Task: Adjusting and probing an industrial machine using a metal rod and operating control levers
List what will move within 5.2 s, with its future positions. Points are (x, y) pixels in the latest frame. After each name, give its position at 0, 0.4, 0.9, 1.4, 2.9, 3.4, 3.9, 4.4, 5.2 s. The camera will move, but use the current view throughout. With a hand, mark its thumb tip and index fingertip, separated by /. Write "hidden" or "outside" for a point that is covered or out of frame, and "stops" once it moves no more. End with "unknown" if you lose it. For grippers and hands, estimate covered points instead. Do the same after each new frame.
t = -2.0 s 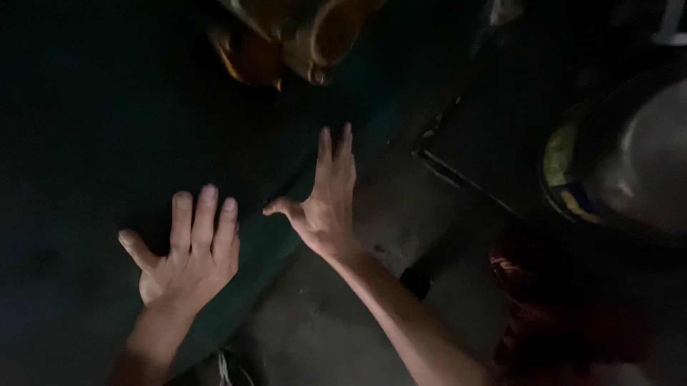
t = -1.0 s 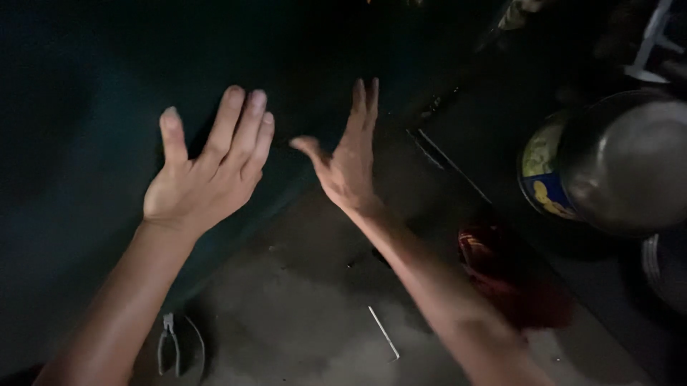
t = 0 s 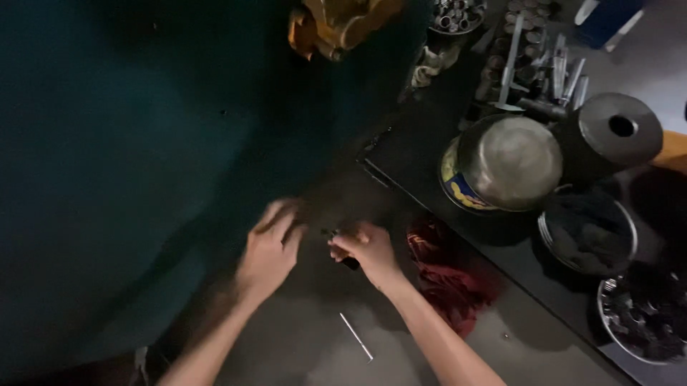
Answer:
silver L-shaped hex key: (356, 336) (356, 336) (355, 314) (356, 300) (316, 274) (313, 223) (295, 182) (316, 218) (299, 190)
small dark screw: (333, 234) (322, 234) (305, 229) (288, 225) (305, 236) (297, 195) (276, 172) (294, 200) (283, 181)
left hand: (308, 224)/(309, 212) (323, 236)/(322, 236) (285, 231)/(286, 217) (278, 230)/(290, 223) (299, 235)/(310, 235) (259, 149)/(277, 115) (267, 117)/(286, 93) (229, 205)/(236, 175) (151, 242)/(199, 239)
right hand: (332, 238)/(336, 240) (326, 232)/(329, 229) (358, 337)/(362, 334) (367, 317)/(366, 313) (327, 287)/(324, 284) (314, 241)/(312, 241) (295, 205)/(293, 208) (318, 240)/(317, 242) (305, 207)/(306, 213)

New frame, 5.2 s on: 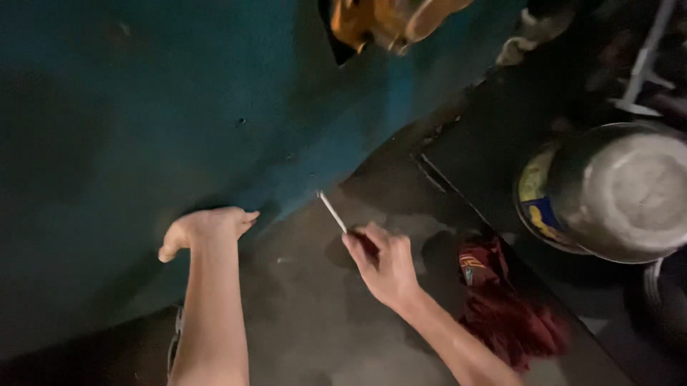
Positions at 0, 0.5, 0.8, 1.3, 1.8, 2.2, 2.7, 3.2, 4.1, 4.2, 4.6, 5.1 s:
silver L-shaped hex key: (338, 219) (310, 188) (306, 191) (290, 192) (286, 182) (290, 165) (308, 212) (307, 188) (316, 186) (315, 188) (309, 189) (317, 190)
small dark screw: (319, 192) (291, 161) (286, 165) (277, 167) (272, 161) (274, 140) (274, 144) (275, 149) (278, 155) (279, 155) stops
left hand: (163, 243)/(221, 233) (145, 252)/(213, 244) (156, 259)/(211, 242) (160, 265)/(203, 253) (142, 262)/(178, 248) (274, 179)/(291, 179) (279, 164)/(298, 169) (294, 160)/(301, 157) (296, 163)/(301, 162) (300, 164)/(301, 166) (298, 158)/(306, 157) (299, 159)/(309, 158)
right hand: (343, 230)/(343, 237) (333, 214)/(332, 226) (321, 207)/(321, 221) (296, 198)/(303, 226) (288, 187)/(290, 194) (294, 166)/(295, 176) (297, 262)/(290, 213) (328, 219)/(354, 213) (349, 202)/(328, 225) (356, 210)/(352, 240) (331, 210)/(321, 231) (354, 206)/(359, 244)

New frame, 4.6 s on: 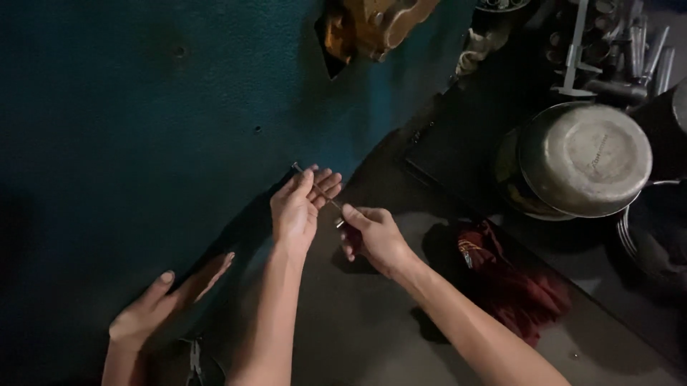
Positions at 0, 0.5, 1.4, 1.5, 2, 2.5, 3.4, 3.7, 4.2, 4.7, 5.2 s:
right hand: (346, 205)/(341, 225) (365, 198)/(374, 231) (359, 196)/(355, 215) (361, 204)/(370, 219) (345, 200)/(339, 209) (352, 190)/(352, 211) (345, 203)/(346, 199) (351, 199)/(358, 213) (345, 193)/(341, 213) (355, 191)/(361, 192) (361, 210)/(364, 215)

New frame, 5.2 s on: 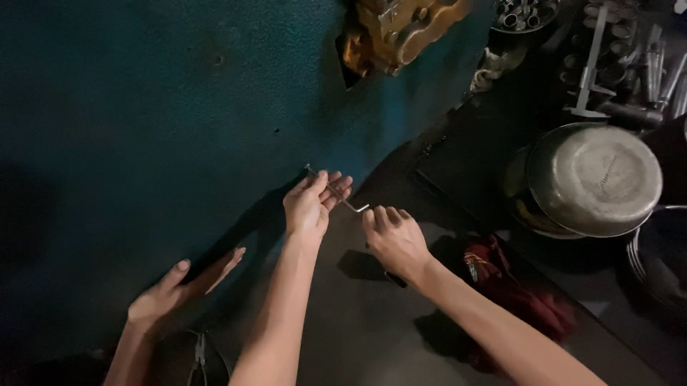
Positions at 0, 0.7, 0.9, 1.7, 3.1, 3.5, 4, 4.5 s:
right hand: (372, 219)/(374, 224) (366, 212)/(370, 216) (351, 210)/(361, 232) (345, 216)/(352, 215) (343, 223)/(340, 201) (343, 208)/(353, 219) (357, 203)/(355, 193) (346, 205)/(362, 206)

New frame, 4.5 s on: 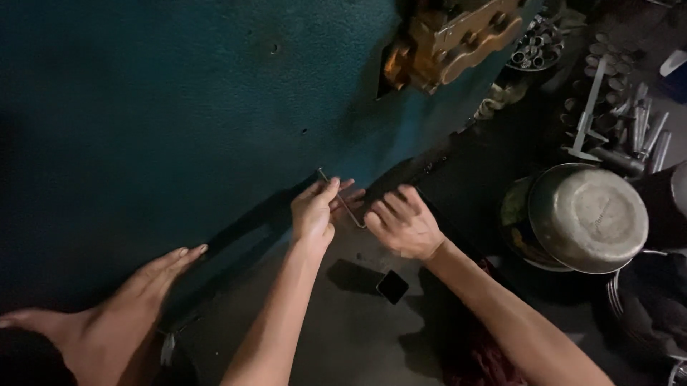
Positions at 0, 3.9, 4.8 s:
silver L-shaped hex key: (343, 204) (426, 298) (457, 344)
small dark screw: (320, 169) hidden (325, 157)
left hand: (332, 179)/(332, 183) (422, 257)/(423, 263) (399, 277)/(397, 281)

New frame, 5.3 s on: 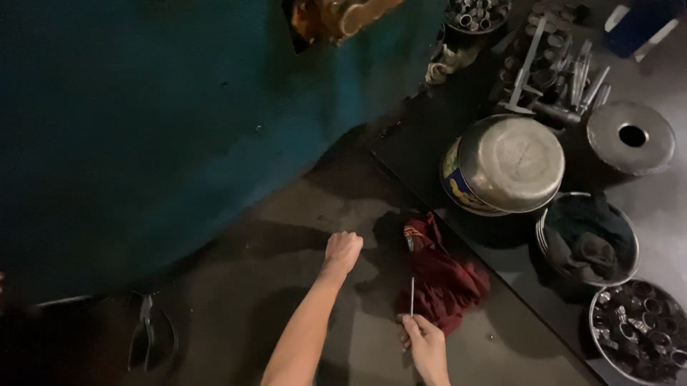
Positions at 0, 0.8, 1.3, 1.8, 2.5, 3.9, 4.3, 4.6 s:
silver L-shaped hex key: (412, 301) (399, 301) (398, 296) (391, 234) (340, 214) (277, 173) stops
small dark screw: hidden hidden hidden (350, 212) (315, 205) (263, 154) (262, 154) (260, 147)
left hand: (346, 247)/(345, 252) (352, 247)/(349, 255) (346, 233)/(345, 231) (342, 213)/(347, 204) (321, 215)/(326, 206) (260, 162)/(269, 162) (265, 162)/(278, 163) (274, 166)/(277, 168)
right hand: (408, 319)/(398, 325) (397, 318)/(387, 322) (403, 313)/(401, 315) (406, 246)/(403, 252) (352, 216)/(355, 226) (281, 177)/(283, 193) (281, 178)/(279, 187) (291, 168)/(291, 185)

